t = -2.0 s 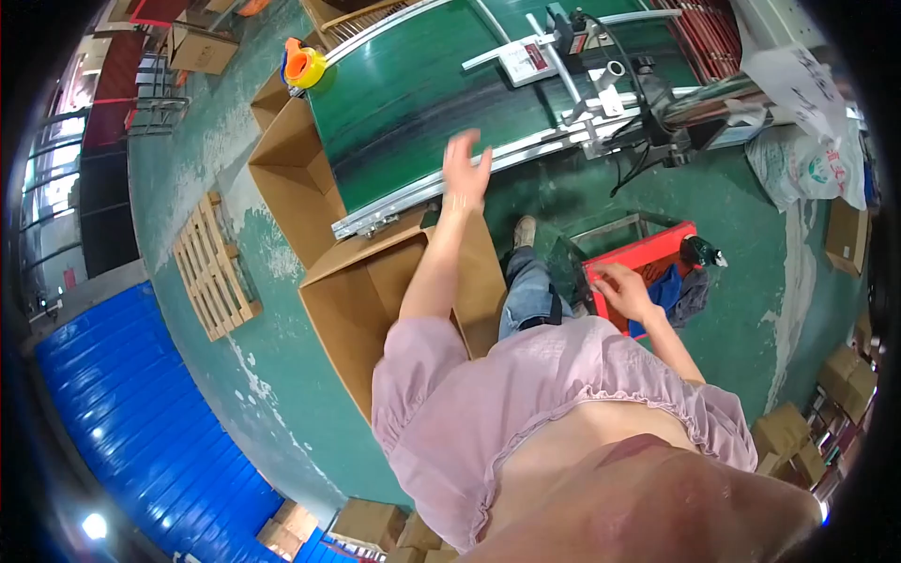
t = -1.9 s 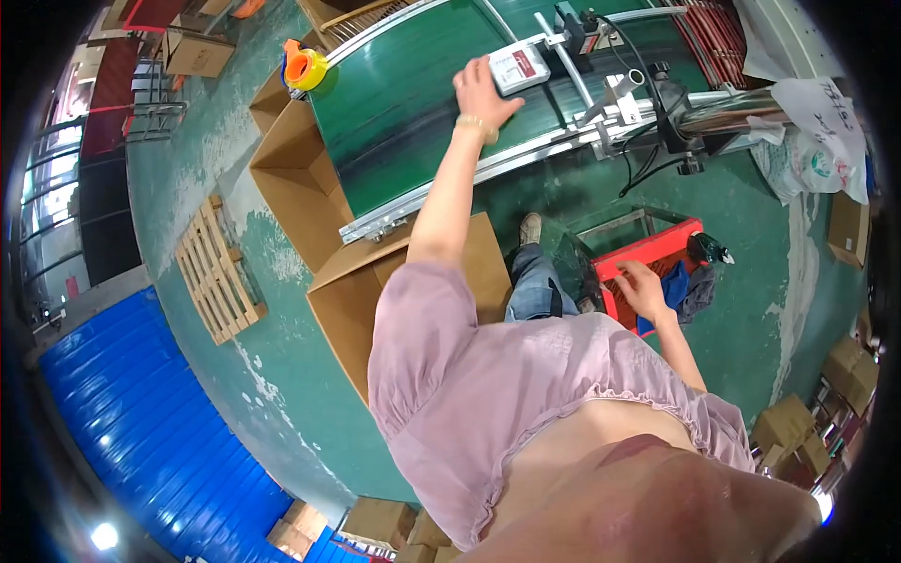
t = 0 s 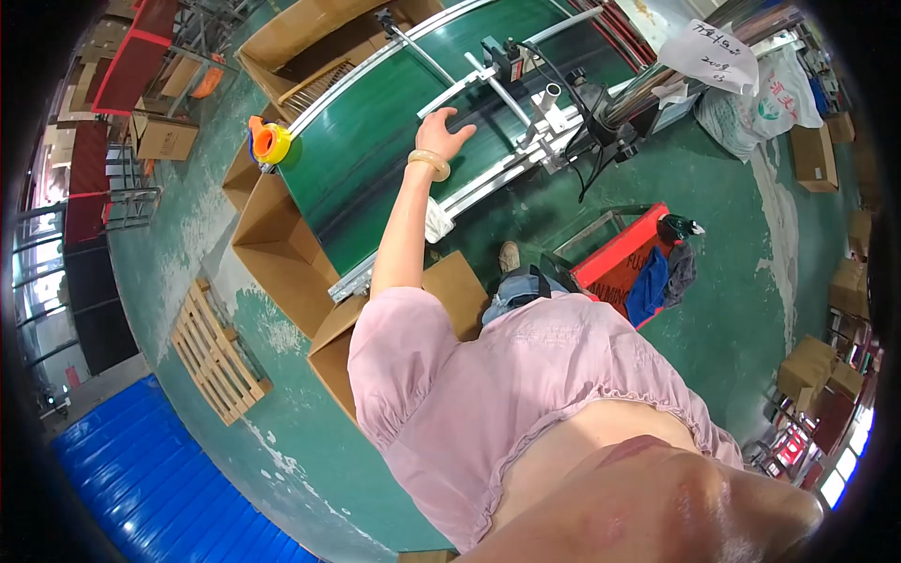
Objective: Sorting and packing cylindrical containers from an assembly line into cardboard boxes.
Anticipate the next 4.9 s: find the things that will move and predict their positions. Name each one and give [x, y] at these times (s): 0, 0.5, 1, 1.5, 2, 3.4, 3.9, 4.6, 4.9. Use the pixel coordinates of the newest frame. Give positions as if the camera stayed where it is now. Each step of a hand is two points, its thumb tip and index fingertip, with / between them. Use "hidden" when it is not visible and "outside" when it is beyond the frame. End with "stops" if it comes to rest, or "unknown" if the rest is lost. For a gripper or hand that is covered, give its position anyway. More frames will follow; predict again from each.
small clear plastic container with red and white label: hidden hidden [623, 34] [623, 34] [623, 34] [391, 240] [401, 233] [417, 230] [423, 230]
left hand: [472, 130]/[453, 112] [471, 131]/[451, 111] [482, 125]/[462, 103] [477, 129]/[449, 99] [482, 124]/[444, 87] [402, 255]/[372, 224] [416, 254]/[375, 201] [437, 247]/[413, 202] [438, 248]/[415, 201]
right hand: [627, 334]/[628, 333] [628, 317]/[626, 314] [619, 344]/[619, 347] [624, 335]/[624, 337] [619, 339]/[619, 340] [624, 321]/[621, 324] [625, 327]/[623, 326] [617, 340]/[615, 339] [622, 329]/[619, 329]

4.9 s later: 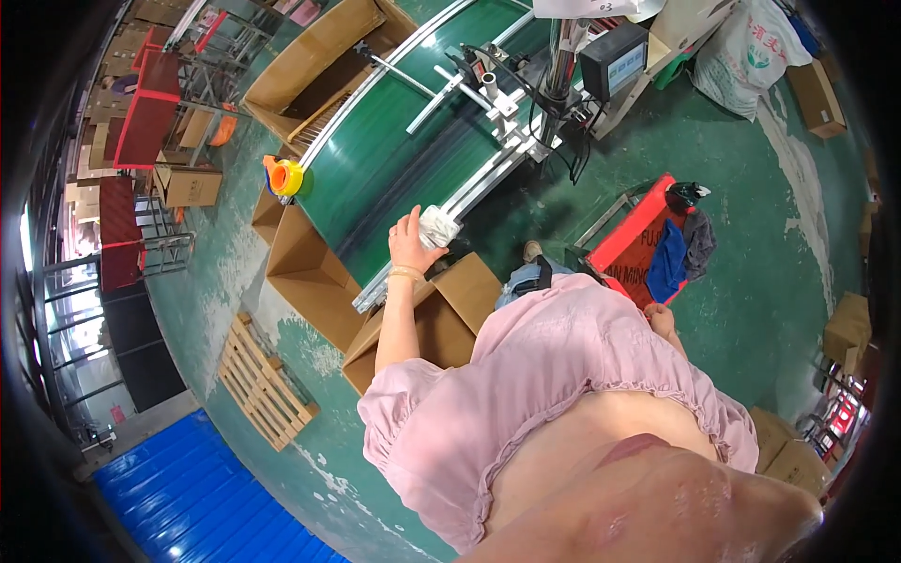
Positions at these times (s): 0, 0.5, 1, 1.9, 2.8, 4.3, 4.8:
small clear plastic container with red and white label: [428, 234] [438, 218] [432, 226] [421, 235] stops
small clear plastic container with red and white label: hidden hidden [560, 11] [560, 11] [446, 117] [404, 249] [404, 249]
small clear plastic container with red and white label: hidden hidden hidden hidden hidden [474, 69] [449, 113]
left hand: [445, 249]/[417, 208] [443, 238]/[423, 208] [452, 241]/[415, 204] [441, 196]/[402, 175] [467, 134]/[431, 100] [443, 146]/[409, 116] [465, 137]/[430, 101]
right hand: [648, 310]/[645, 310] [624, 291]/[627, 285] [463, 222]/[430, 201] [503, 243]/[492, 200] [642, 319]/[649, 311] [635, 292]/[640, 285] [642, 328]/[645, 326]

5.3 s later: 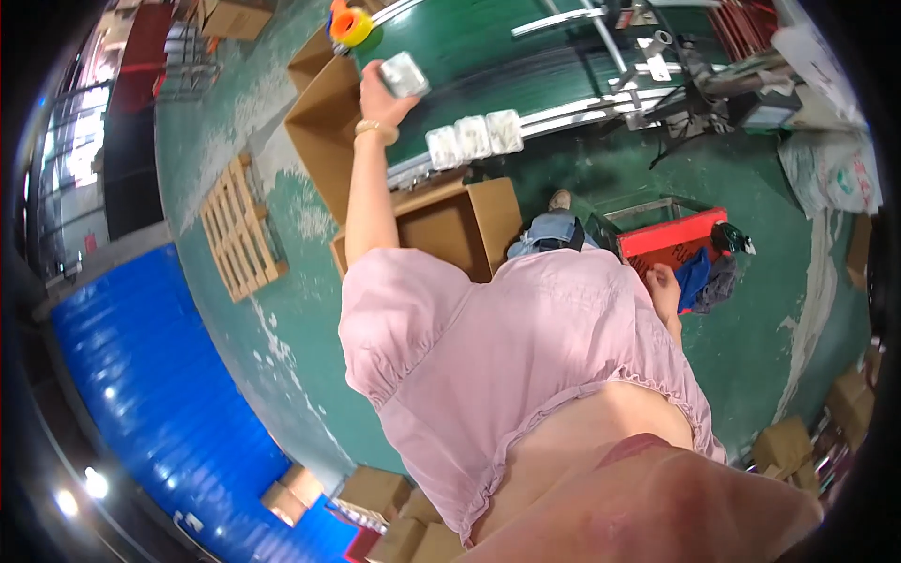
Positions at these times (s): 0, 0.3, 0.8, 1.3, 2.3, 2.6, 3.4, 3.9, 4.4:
small clear plastic container with red and white label: [504, 132] [504, 132] [486, 133] [444, 248] [474, 214] [474, 214] hidden hidden hidden
small clear plastic container with red and white label: [473, 138] [473, 138] [470, 137] [448, 258] [477, 230] [477, 230] hidden hidden hidden
small clear plastic container with red and white label: [443, 146] [443, 146] [451, 140] [456, 266] [480, 244] [480, 244] hidden hidden hidden
small clear plastic container with red and white label: [403, 75] [411, 167] [426, 161] [447, 285] [480, 260] [481, 273] hidden hidden hidden
large open cardboard box: [429, 232] [429, 232] [429, 232] [429, 232] [429, 232] [419, 405] [466, 350] [479, 331] [494, 346]
left hand: [418, 97]/[386, 66] [421, 182]/[393, 149] [445, 177]/[425, 131] [470, 278]/[434, 279] [493, 268]/[493, 265] [524, 292]/[492, 276] [486, 308]/[474, 303] [501, 312]/[472, 304] [681, 352]/[683, 334]
right hand: [648, 274]/[654, 267] [571, 185]/[573, 146] [497, 151]/[471, 109] [467, 238]/[433, 237] [501, 271]/[486, 261] [629, 304]/[629, 292] [649, 400]/[654, 391] [645, 396]/[650, 388] [641, 400]/[640, 401]

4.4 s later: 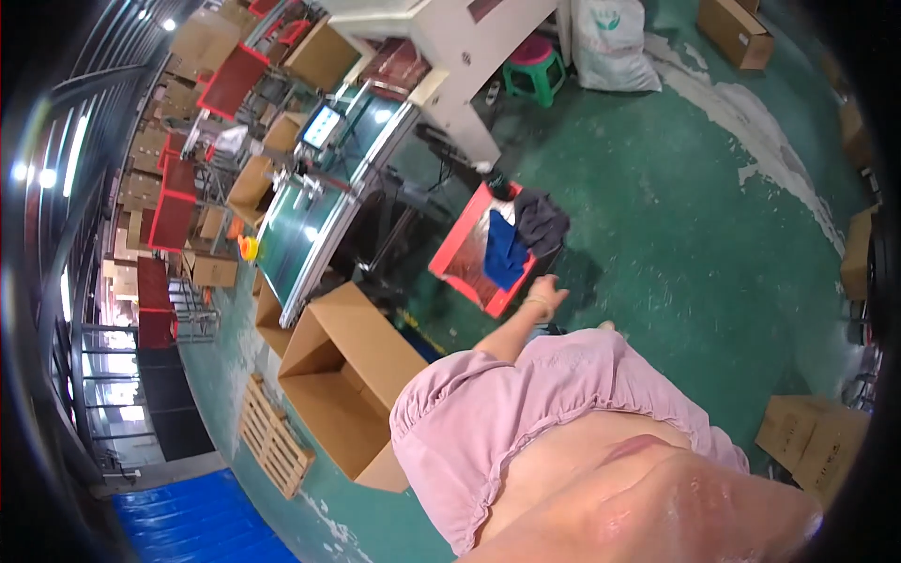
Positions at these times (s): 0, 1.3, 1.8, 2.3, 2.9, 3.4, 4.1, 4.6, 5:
left hand: [567, 295]/[557, 282] [663, 80]/[657, 84] [653, 21]/[649, 22] outside outside outside outside outside outside
right hand: [655, 383]/[656, 385] [747, 133]/[747, 139] [733, 57]/[734, 62] [732, 36]/[732, 40] outside outside outside outside outside

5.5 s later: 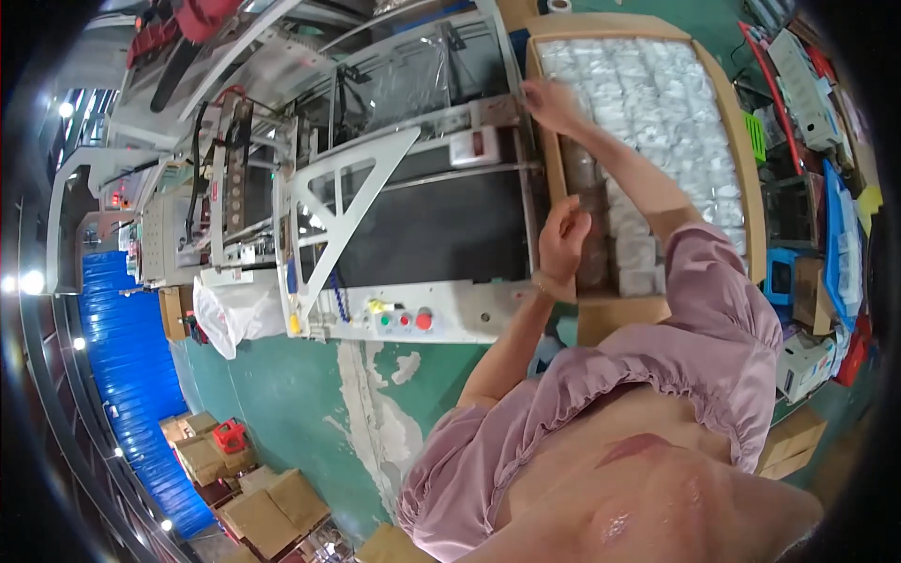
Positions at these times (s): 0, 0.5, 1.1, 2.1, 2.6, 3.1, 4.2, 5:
small clear plastic container with red and white label: hidden hidden [543, 72] [442, 299] [478, 143] [404, 198] [404, 198] hidden
small clear plastic container with red and white label: hidden hidden [575, 58] [462, 314] [423, 349] [457, 333] [498, 135] [432, 171]
small clear plastic container with red and white label: hidden hidden [589, 57] [475, 313] hidden hidden [465, 347] [445, 340]
small clear plastic container with red and white label: hidden hidden [608, 55] hidden hidden hidden hidden [482, 335]
left hand: [588, 218]/[574, 199] [556, 121]/[565, 120] [569, 111]/[522, 80] [492, 316]/[441, 286] [475, 350]/[423, 334] [495, 330]/[447, 309] [495, 351]/[447, 342] [467, 357]/[435, 339]
right hand: [525, 103]/[534, 89] [544, 58]/[552, 46] [588, 66]/[581, 43] [484, 294]/[418, 245] [496, 149]/[488, 112] [508, 315]/[447, 282] [520, 144]/[514, 102] [477, 297]/[475, 292]

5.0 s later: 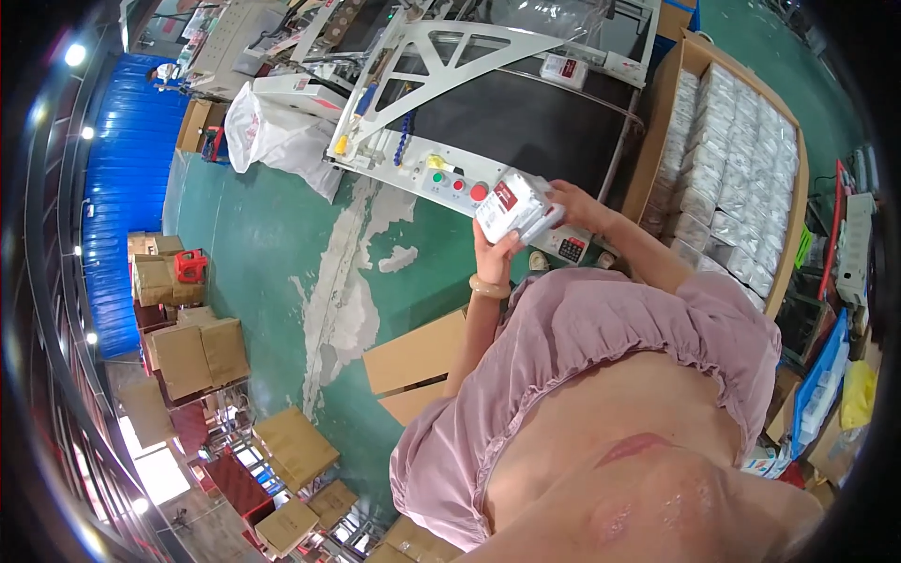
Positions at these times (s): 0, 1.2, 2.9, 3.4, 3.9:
small clear plastic container with red and white label: [507, 205] [583, 76] hidden hidden hidden
left hand: [515, 235]/[489, 207] [537, 257]/[509, 216] [282, 287]/[286, 286] [227, 252]/[232, 254] [234, 248]/[235, 249]
right hand: [546, 190]/[539, 190] [549, 209]/[547, 199] [239, 241]/[236, 240] [302, 178]/[304, 176] [249, 183]/[255, 180]

